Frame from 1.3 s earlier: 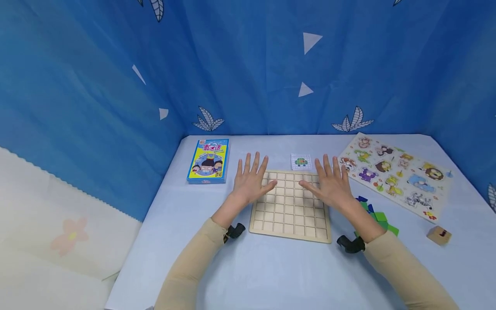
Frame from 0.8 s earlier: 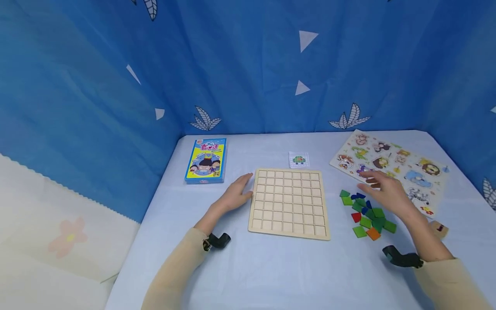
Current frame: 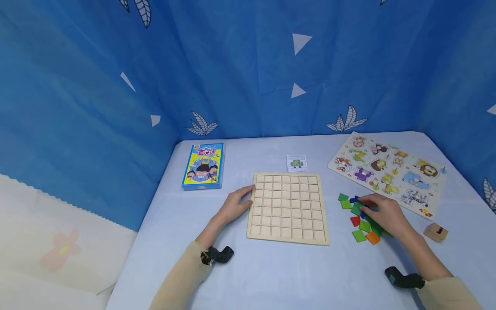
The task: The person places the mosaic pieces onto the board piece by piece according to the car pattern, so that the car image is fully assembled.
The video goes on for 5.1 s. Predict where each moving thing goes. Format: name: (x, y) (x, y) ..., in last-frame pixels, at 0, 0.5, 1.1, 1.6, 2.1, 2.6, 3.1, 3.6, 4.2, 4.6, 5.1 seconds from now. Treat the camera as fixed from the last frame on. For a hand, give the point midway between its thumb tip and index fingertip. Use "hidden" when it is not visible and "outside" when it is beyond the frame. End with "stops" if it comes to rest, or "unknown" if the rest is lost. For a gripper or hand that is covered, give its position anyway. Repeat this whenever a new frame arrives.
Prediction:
dark green quarter-circle tile: (359, 204) (359, 201) (359, 203) (358, 203) (358, 204) (358, 199) (311, 184) (281, 188) (276, 195) stops
right hand: (363, 206) (362, 204) (360, 206) (361, 205) (360, 206) (361, 201) (315, 184) (282, 188) (277, 195) stops

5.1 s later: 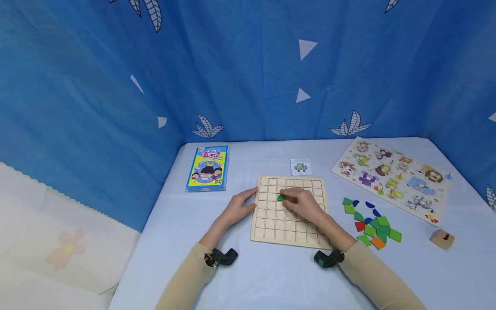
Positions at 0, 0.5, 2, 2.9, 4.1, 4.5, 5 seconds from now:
light green square tile: (350, 209) hidden (348, 210) (345, 201) (289, 198) stops
right hand: (281, 198) (314, 197) (350, 214) (348, 204) (290, 198) (290, 199) (324, 185)

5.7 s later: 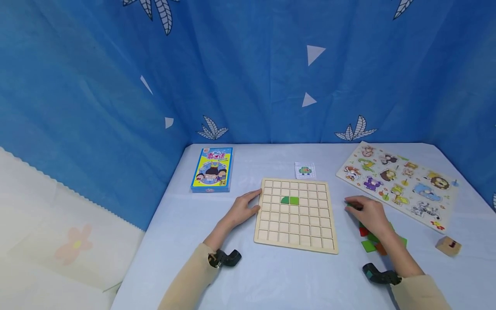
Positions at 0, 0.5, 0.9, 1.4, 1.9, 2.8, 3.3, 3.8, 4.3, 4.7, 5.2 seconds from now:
dark green quarter-circle tile: (353, 205) (345, 205) (343, 208) (343, 207) (342, 200) (303, 202) stops
right hand: (348, 205) (343, 207) (344, 206) (344, 208) (341, 200) (302, 202) (300, 203) (325, 197) (386, 220) (390, 231) (382, 226)

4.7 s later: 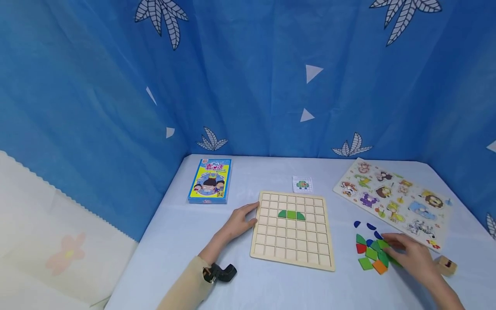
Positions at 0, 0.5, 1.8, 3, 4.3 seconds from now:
dark green quarter-circle tile: (360, 239) (360, 239) (360, 239) (345, 228) (340, 222)
light green square tile: (383, 244) (377, 238) (376, 232) hidden hidden
right hand: (387, 246) (378, 241) (379, 235) (344, 230) (340, 223)

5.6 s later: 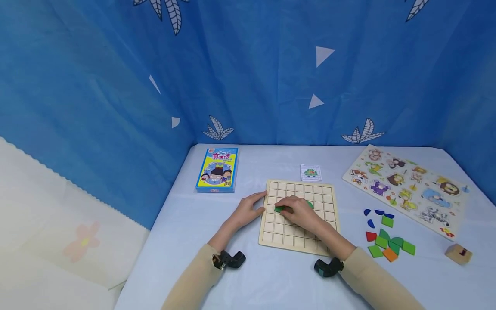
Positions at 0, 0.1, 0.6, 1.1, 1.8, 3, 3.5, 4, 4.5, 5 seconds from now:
light green square tile: (387, 221) (387, 221) (387, 221) (387, 221) (387, 221) (387, 221) (387, 222) (386, 222) (351, 202) (299, 205)
right hand: (277, 211) (277, 211) (278, 211) (278, 211) (280, 209) (395, 223) (392, 226) (392, 224) (354, 204) (301, 208)

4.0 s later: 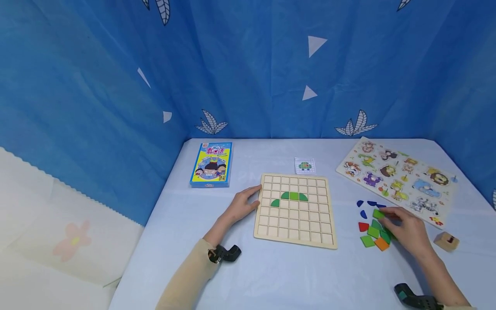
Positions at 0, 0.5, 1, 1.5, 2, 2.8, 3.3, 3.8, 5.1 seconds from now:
light green square tile: (378, 214) (345, 195) (294, 199) (284, 203) stops
orange square tile: (382, 244) (382, 244) (382, 244) (382, 244) (382, 244) (382, 244) (382, 244) (382, 243) (305, 198)
right hand: (384, 216) (347, 197) (295, 202) (283, 206) (284, 206) (368, 205) (391, 247) (387, 248) (307, 199)

